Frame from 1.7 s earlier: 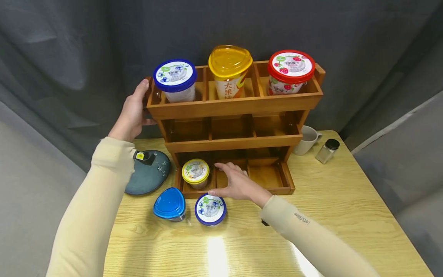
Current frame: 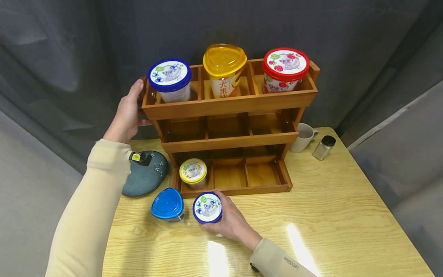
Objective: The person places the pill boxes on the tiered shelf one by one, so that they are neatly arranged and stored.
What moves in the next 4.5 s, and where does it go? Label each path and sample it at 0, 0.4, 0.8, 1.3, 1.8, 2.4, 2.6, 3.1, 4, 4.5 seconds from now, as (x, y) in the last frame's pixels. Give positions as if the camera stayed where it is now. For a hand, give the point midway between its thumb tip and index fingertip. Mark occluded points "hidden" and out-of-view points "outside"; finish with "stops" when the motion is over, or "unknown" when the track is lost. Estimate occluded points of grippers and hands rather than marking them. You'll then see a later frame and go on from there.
round cup with dark blue rimmed white lid: (208, 209) (208, 209) (209, 211) (221, 216) (238, 218) (246, 196) (245, 188) (236, 171) (231, 168) (229, 170)
right hand: (216, 205) (217, 206) (218, 207) (229, 214) (245, 215) (253, 194) (252, 186) (244, 168) (236, 165) (236, 168)

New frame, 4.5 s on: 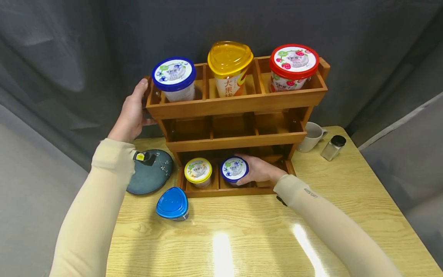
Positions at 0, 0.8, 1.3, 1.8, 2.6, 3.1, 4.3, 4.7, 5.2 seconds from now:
cup with light blue triangular lid: (173, 205) (173, 205) (173, 205) (173, 205) (173, 205) (173, 205) (173, 202) (185, 203) (220, 205)
right hand: (241, 168) (244, 167) (244, 164) (229, 171) (192, 194) (185, 196) (182, 199) (194, 199) (228, 201)

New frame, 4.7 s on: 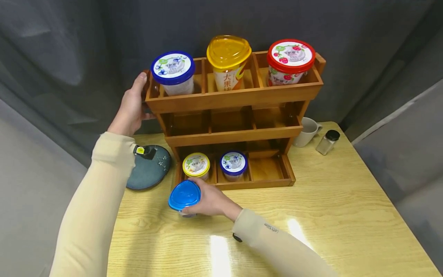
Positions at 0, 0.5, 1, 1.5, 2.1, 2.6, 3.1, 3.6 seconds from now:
cup with light blue triangular lid: (185, 197) (219, 198) (262, 192) (284, 172) (280, 162) (275, 160) (269, 162) (270, 161)
right hand: (193, 193) (226, 194) (267, 187) (291, 167) (286, 157) (281, 156) stops

